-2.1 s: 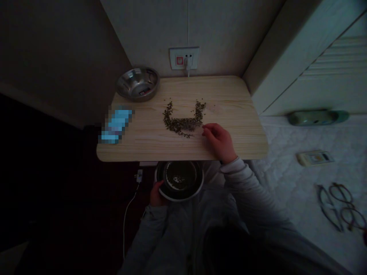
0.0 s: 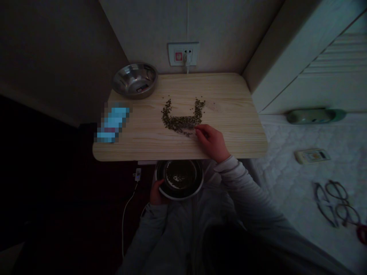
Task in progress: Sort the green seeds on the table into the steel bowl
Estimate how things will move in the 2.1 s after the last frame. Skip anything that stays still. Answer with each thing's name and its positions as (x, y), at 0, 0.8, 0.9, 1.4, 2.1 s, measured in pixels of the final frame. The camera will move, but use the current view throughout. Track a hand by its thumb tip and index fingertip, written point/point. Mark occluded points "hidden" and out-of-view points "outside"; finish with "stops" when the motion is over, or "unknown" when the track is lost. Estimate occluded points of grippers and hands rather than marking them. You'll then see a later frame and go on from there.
clear plastic protractor: (186, 131) (183, 131) (183, 131) (178, 136) (165, 145)
right hand: (197, 132)/(193, 130) (194, 131)/(192, 129) (193, 130)/(191, 129) (188, 134)/(185, 132) (175, 152)/(174, 146)

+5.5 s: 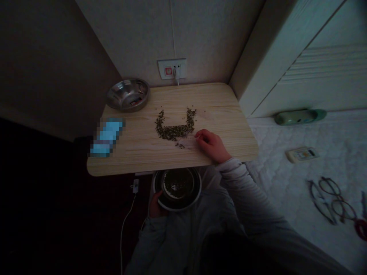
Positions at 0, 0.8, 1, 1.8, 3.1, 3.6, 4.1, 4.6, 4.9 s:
clear plastic protractor: (187, 142) (191, 154) (201, 149) (193, 150) (196, 147) (193, 149) stops
right hand: (199, 141)/(195, 139) (203, 155)/(201, 153) (212, 150)/(211, 148) (205, 151)/(203, 149) (207, 149)/(205, 146) (205, 151)/(203, 149) stops

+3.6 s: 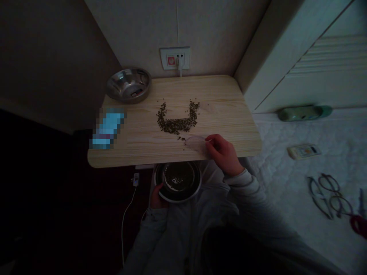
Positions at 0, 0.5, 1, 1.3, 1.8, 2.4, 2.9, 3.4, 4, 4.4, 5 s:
clear plastic protractor: (196, 143) (196, 142) (195, 142) (194, 144) (192, 146) (187, 146) (182, 152) (180, 155) (179, 153) (178, 158) (199, 142)
right hand: (208, 145)/(205, 142) (208, 143)/(205, 140) (207, 143)/(204, 140) (207, 144)/(203, 142) (204, 145)/(201, 144) (198, 145)/(195, 143) (194, 149)/(190, 147) (191, 153)/(188, 150) (190, 150)/(187, 147) (189, 155)/(187, 152) (210, 144)/(210, 142)

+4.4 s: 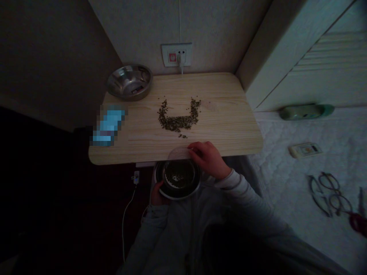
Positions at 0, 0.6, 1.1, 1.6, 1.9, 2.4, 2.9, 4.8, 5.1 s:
clear plastic protractor: (179, 155) (200, 139) (211, 125) (192, 135) (190, 139) (193, 135) (201, 134) (208, 114) (188, 134)
right hand: (190, 153)/(188, 150) (211, 142)/(211, 140) (221, 126)/(220, 124) (203, 135)/(200, 132) (201, 138)/(198, 136) (203, 135)/(202, 134) (211, 138)/(210, 135) (217, 112)/(214, 112) (198, 132)/(196, 131)

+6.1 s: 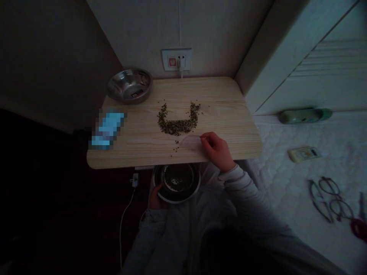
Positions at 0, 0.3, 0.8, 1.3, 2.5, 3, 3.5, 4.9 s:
clear plastic protractor: (191, 143) (190, 143) (192, 143) (185, 143) (190, 136) (184, 141) (183, 144) (180, 147)
right hand: (203, 140)/(201, 140) (203, 141)/(200, 140) (203, 141)/(201, 141) (195, 142)/(193, 141) (200, 134)/(197, 132) (196, 137)/(193, 136) (194, 141)/(190, 140) (190, 144)/(187, 143)

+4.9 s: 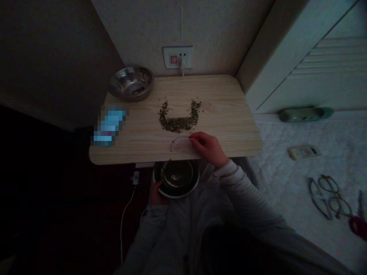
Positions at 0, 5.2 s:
steel bowl with green seeds: (176, 177) (145, 146)

